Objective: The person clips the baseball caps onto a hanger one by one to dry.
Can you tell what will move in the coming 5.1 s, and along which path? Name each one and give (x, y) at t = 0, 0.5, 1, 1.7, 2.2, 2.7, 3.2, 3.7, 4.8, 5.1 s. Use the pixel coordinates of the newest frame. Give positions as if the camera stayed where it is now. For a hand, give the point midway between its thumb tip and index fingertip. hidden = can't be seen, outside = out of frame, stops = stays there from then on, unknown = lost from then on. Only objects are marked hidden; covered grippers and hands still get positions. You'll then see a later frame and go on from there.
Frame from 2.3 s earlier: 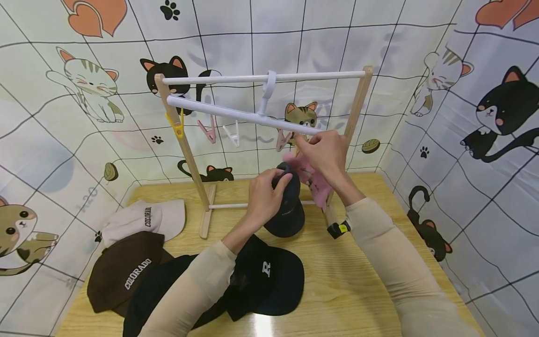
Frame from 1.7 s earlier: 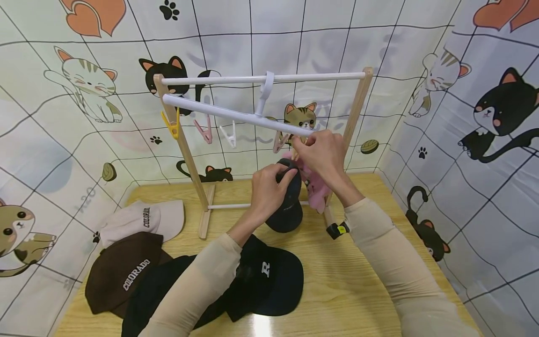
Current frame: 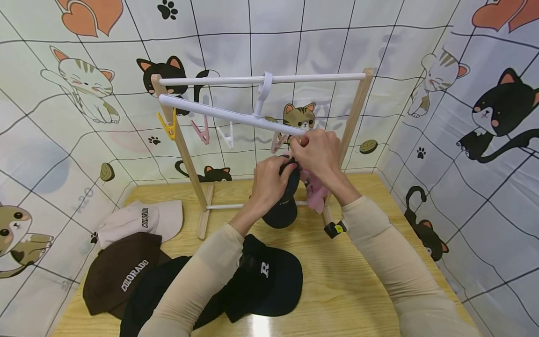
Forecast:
dark navy baseball cap: (283, 198) (280, 198) (276, 197) (278, 191) (277, 190) (277, 190) (277, 183) (276, 176) (266, 184) (266, 184)
left hand: (297, 165) (297, 159) (296, 157) (292, 158) (290, 158) (290, 158) (289, 160) (287, 163) (254, 190) (246, 206)
right hand: (304, 146) (303, 146) (300, 148) (299, 150) (298, 149) (298, 146) (297, 150) (294, 151) (280, 158) (277, 158)

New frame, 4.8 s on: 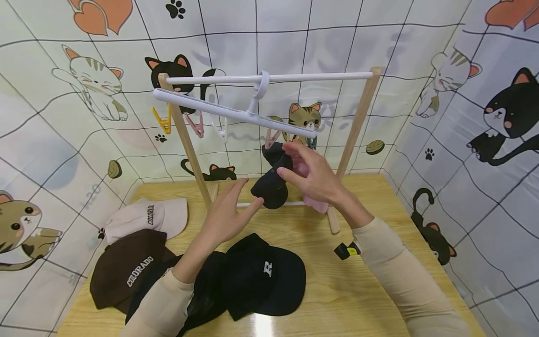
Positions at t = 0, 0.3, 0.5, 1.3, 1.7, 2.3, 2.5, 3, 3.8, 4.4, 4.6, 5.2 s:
left hand: (259, 189) (250, 205) (245, 213) (237, 243) (238, 249) (238, 257) (238, 266) (235, 263) (238, 255) (241, 252) stops
right hand: (286, 157) (282, 158) (279, 157) (274, 153) (275, 151) (274, 146) (275, 143) (270, 138) (264, 140) (262, 137) stops

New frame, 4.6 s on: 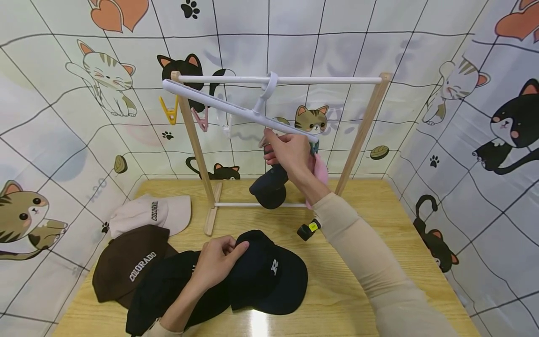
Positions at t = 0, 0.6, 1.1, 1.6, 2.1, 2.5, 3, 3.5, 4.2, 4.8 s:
black cap with letter R: (267, 274) (267, 274) (268, 274) (267, 270) (262, 258) (263, 241) (261, 226) (262, 215) (260, 205) (262, 198)
white hanger with colored clips: (253, 115) (254, 114) (259, 117) (265, 118) (267, 118) (268, 119) (268, 122) stops
left hand: (246, 251) (246, 251) (249, 250) (254, 244) (261, 231) (264, 219) (265, 200) (264, 189) (262, 172) (263, 163)
right hand: (269, 136) (270, 133) (276, 135) (282, 135) (284, 137) (286, 137) (286, 139) (286, 141) stops

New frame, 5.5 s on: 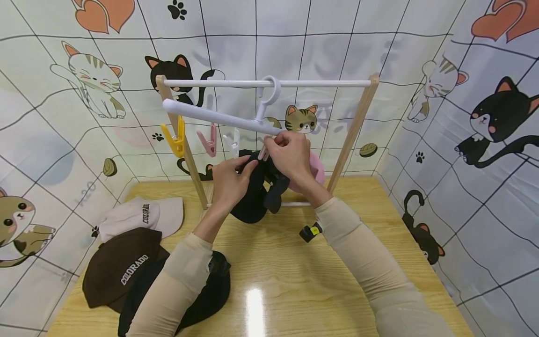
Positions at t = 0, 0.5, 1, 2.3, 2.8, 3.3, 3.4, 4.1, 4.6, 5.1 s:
black cap with letter R: (251, 194) (253, 195) (256, 199) (255, 204) (253, 205) (251, 205) (251, 205) (254, 199) (255, 185) (255, 181)
white hanger with colored clips: (253, 124) (254, 125) (251, 125) (247, 125) (244, 125) (240, 125) (240, 124) (240, 125) (238, 122) (239, 120)
left hand: (258, 158) (265, 161) (268, 163) (268, 165) (264, 165) (264, 162) (265, 163) (265, 162) (261, 163) (260, 164)

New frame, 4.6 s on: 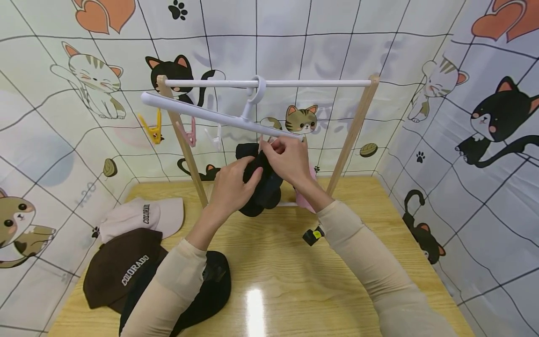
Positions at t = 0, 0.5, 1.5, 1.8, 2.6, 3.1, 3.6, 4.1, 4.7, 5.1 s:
black cap with letter R: (257, 185) (255, 181) (242, 185) stops
black Colorado cap: (205, 289) (205, 289) (205, 289) (205, 289) (205, 289) (205, 289) (205, 289) (205, 289) (174, 286) (175, 282)
left hand: (262, 164) (260, 164) (247, 175) (239, 182) (214, 199) (194, 220) (174, 250) (154, 265) (145, 289) (148, 284)
right hand: (268, 147) (269, 147) (259, 149) (257, 149) (252, 146) (250, 145) (244, 143) (237, 138) (226, 134) (220, 132)

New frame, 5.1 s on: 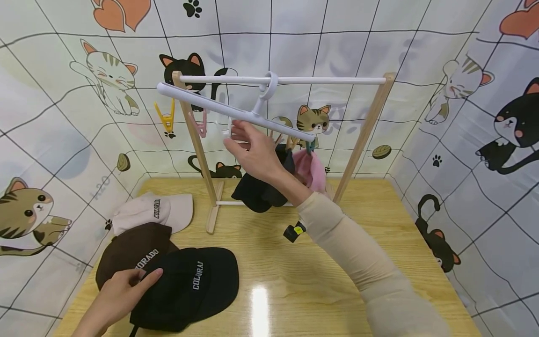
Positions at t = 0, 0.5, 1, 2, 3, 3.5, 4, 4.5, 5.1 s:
black Colorado cap: (187, 286) (188, 286) (191, 285) (179, 274) (204, 244) (209, 231) (217, 218) (217, 213) (224, 209)
left hand: (158, 279) (160, 273) (166, 265) (182, 235) (199, 206) (207, 193) (214, 184) (217, 179) (226, 176)
right hand: (231, 131) (226, 129) (221, 130) (220, 132) (222, 125) (224, 125) (229, 131) (229, 131) (232, 136)

